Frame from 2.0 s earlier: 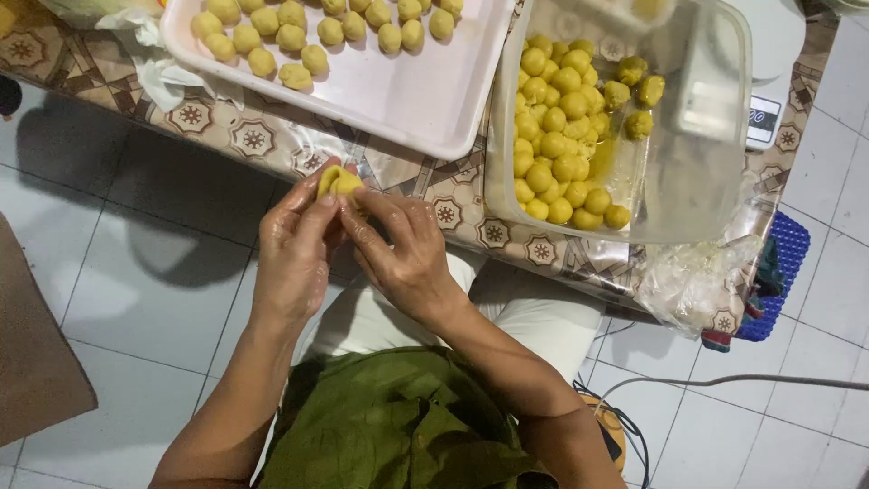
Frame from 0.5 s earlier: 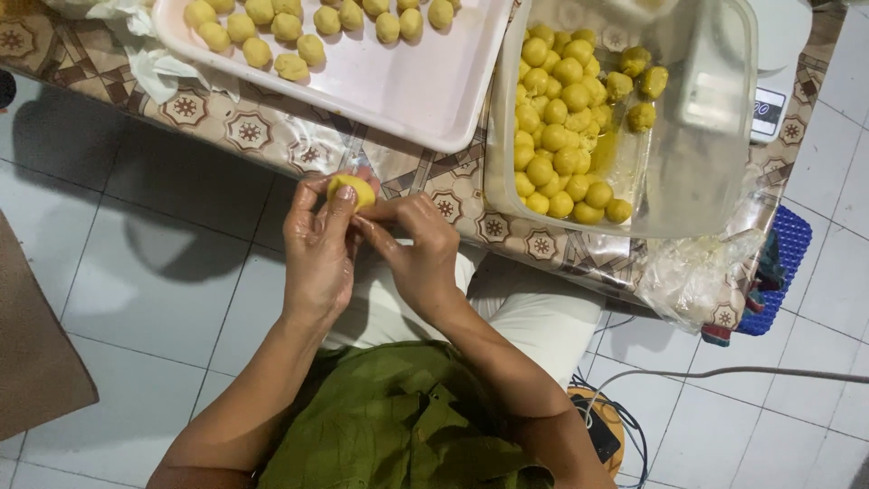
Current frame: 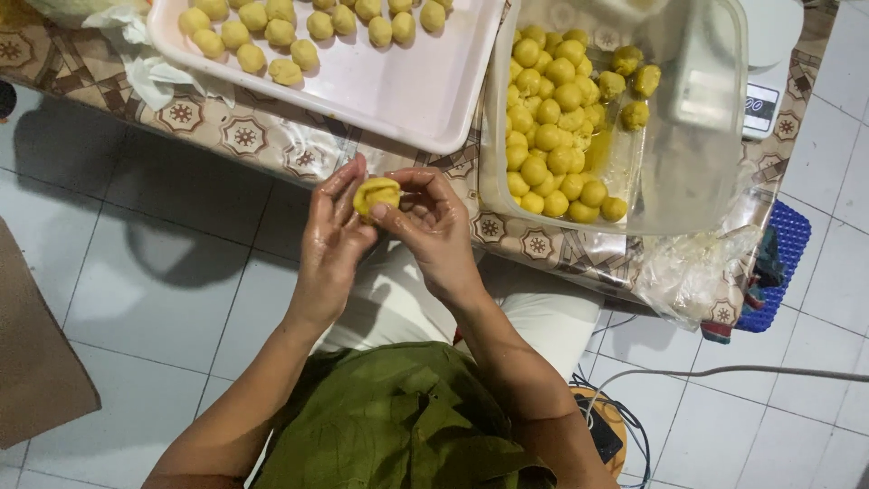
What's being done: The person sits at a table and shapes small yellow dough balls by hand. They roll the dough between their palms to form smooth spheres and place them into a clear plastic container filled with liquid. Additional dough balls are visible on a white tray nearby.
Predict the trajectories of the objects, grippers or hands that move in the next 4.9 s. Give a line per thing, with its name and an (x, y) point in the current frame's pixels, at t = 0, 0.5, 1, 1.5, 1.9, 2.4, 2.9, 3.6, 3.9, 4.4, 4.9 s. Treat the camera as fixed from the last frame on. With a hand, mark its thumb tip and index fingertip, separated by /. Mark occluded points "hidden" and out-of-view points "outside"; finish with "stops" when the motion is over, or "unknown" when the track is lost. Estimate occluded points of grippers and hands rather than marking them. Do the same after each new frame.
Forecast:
yellow dough ball: (376, 197) (356, 187) (339, 181) (344, 190) (353, 197) (339, 193) (350, 192) (367, 222) (359, 215) (369, 205) (363, 201)
left hand: (378, 228)/(357, 165) (357, 201)/(352, 152) (333, 192)/(334, 153) (337, 198)/(343, 159) (345, 193)/(357, 175) (331, 195)/(344, 180) (345, 196)/(356, 179) (367, 224)/(378, 199) (352, 214)/(372, 196) (348, 191)/(371, 180) (348, 195)/(364, 175)
right hand: (371, 205)/(389, 172) (361, 191)/(367, 167) (350, 206)/(352, 187) (349, 176)/(344, 144) (346, 185)/(352, 174) (354, 227)/(342, 208) (359, 227)/(353, 218) (365, 204)/(367, 195) (375, 233)/(364, 221) (372, 226)/(392, 181) (373, 223)/(379, 201)

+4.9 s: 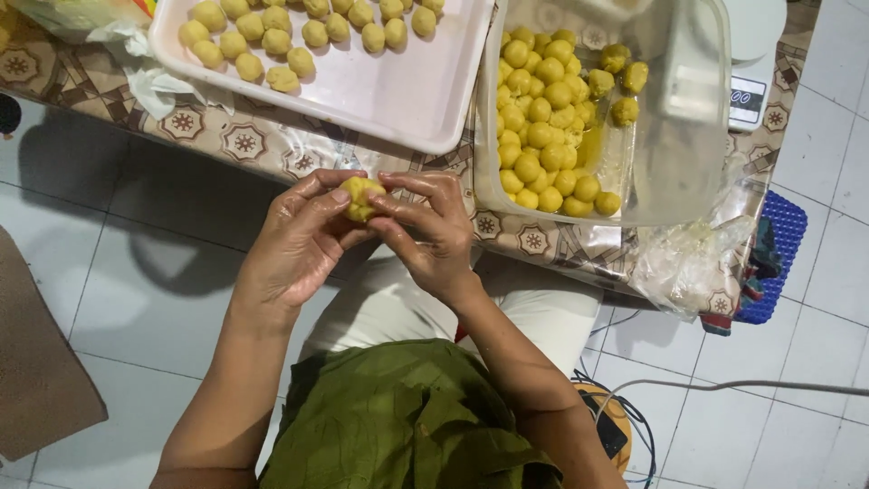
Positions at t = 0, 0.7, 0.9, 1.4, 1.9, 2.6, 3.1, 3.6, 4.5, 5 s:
yellow dough ball: (361, 198) (364, 197) (377, 188) (382, 177) (397, 177) (390, 164) (408, 153) (482, 135) (554, 133) (552, 158)
left hand: (347, 194)/(361, 174) (350, 184)/(370, 166) (364, 182)/(374, 161) (380, 189)/(384, 153) (394, 183)/(397, 147) (385, 172)/(384, 136) (386, 143)/(396, 123) (458, 119)/(469, 105) (540, 48)/(590, 44) (520, 52)/(594, 34)
right hand: (371, 220)/(376, 197) (378, 206)/(380, 192) (387, 202)/(405, 161) (391, 182)/(402, 166) (409, 192)/(418, 170) (401, 174)/(409, 159) (447, 171)/(440, 155) (500, 154)/(515, 109) (548, 191)/(578, 97) (562, 183)/(581, 113)

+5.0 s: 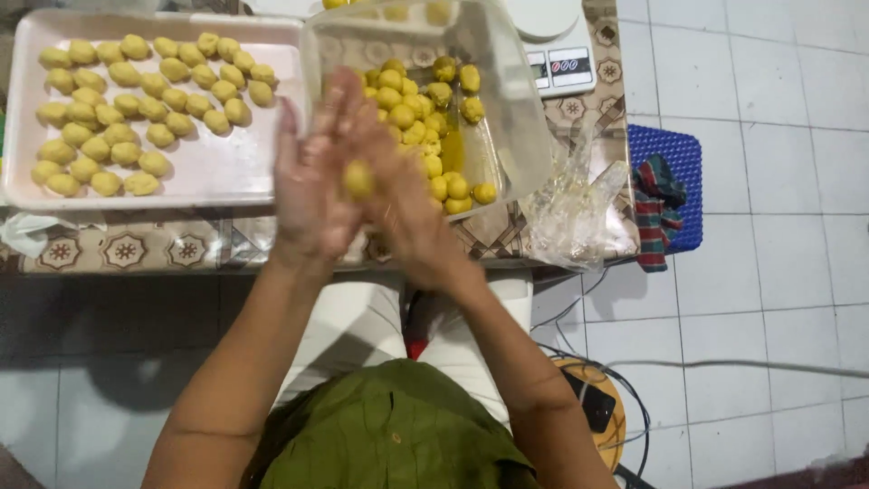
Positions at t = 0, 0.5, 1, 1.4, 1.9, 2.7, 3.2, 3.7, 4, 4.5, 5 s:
yellow dough ball: (357, 179) (381, 171) (338, 187) (351, 181) (371, 167) (321, 185) (335, 186) (360, 177) (369, 169) (321, 187) (327, 189)
left hand: (282, 104)/(345, 68) (354, 119)/(414, 95) (275, 93)/(335, 62) (275, 104)/(338, 65) (331, 114)/(401, 90) (277, 99)/(347, 71) (255, 108)/(332, 83) (289, 103)/(358, 82) (327, 125)/(386, 116) (284, 112)/(357, 81) (272, 108)/(347, 80)
right hand: (369, 198)/(368, 134) (368, 192)/(371, 122) (341, 231)/(323, 168) (369, 184)/(343, 144) (366, 151)/(374, 78) (302, 261)/(300, 175) (344, 211)/(329, 140) (345, 169)/(354, 100) (355, 170)/(381, 108) (285, 288)/(278, 197) (408, 166)/(405, 97)

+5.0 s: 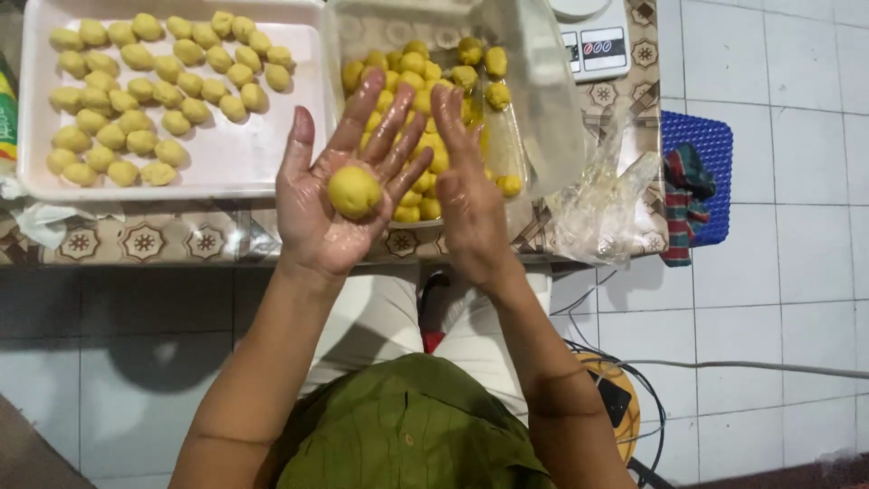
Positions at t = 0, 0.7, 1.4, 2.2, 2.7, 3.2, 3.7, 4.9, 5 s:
yellow dough ball: (354, 192) (378, 197) (384, 192) (385, 195) (381, 201) (388, 203) (395, 205) (383, 205) (382, 202)
left hand: (299, 107)/(376, 77) (324, 125)/(398, 110) (329, 143)/(376, 103) (376, 184)/(372, 115) (376, 188)/(370, 126) (388, 186)/(390, 130) (388, 185)/(390, 121) (378, 179)/(382, 120) (375, 177)/(379, 113)
right hand: (445, 174)/(441, 98) (372, 227)/(373, 175) (400, 209)/(405, 173) (397, 207)/(407, 187) (391, 220)/(402, 197) (407, 212)/(407, 194) (394, 212)/(400, 181) (403, 200)/(412, 179) (421, 194)/(421, 178)

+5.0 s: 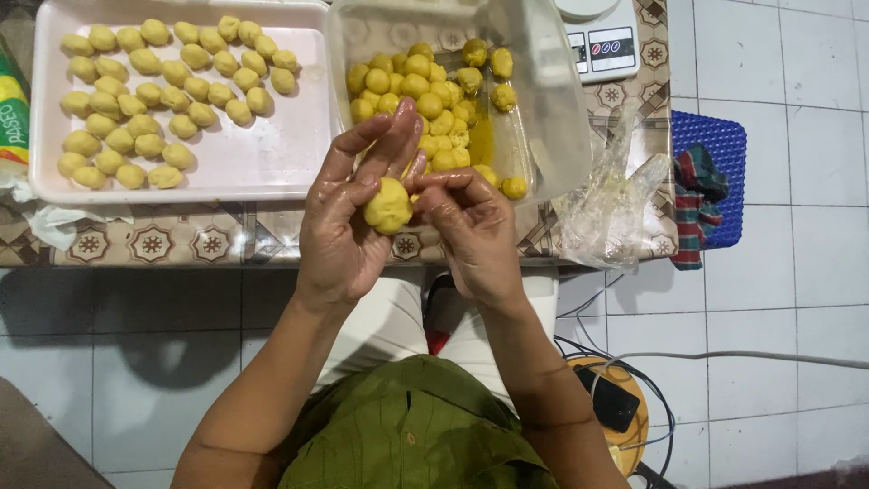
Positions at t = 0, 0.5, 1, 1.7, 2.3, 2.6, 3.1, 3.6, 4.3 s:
yellow dough ball: (387, 205) (358, 216) (361, 209) (360, 195) (372, 182) (364, 182) (357, 173) (373, 185) (324, 164)
left hand: (379, 180)/(384, 116) (287, 139)/(350, 92) (320, 159)/(364, 125) (284, 145)/(354, 141) (337, 174)/(368, 147) (351, 188)/(364, 148) (341, 178)/(352, 142) (358, 176)/(377, 145) (325, 150)/(335, 123)
right hand: (426, 197)/(427, 181) (354, 230)/(356, 149) (332, 207)/(356, 119) (349, 227)/(349, 136) (378, 201)/(369, 153) (371, 206)/(364, 173) (363, 196)/(349, 149) (389, 169)/(372, 157) (439, 156)/(433, 128)

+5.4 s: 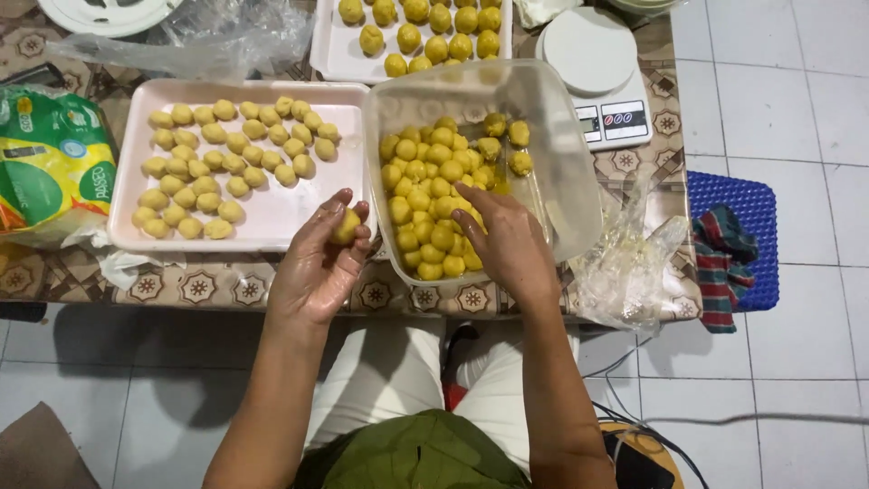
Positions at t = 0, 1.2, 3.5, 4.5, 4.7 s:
yellow dough ball: (344, 225) (329, 204) (375, 33) (341, 50) (341, 50)
left hand: (339, 210)/(348, 196) (317, 190)/(336, 178) (375, 34)/(367, 22) (453, 145)/(459, 133) (452, 149)/(458, 137)
right hand: (459, 214)/(455, 188) (455, 214)/(455, 188) (517, 194)/(498, 168) (517, 182)/(517, 170) (513, 168)/(514, 165)

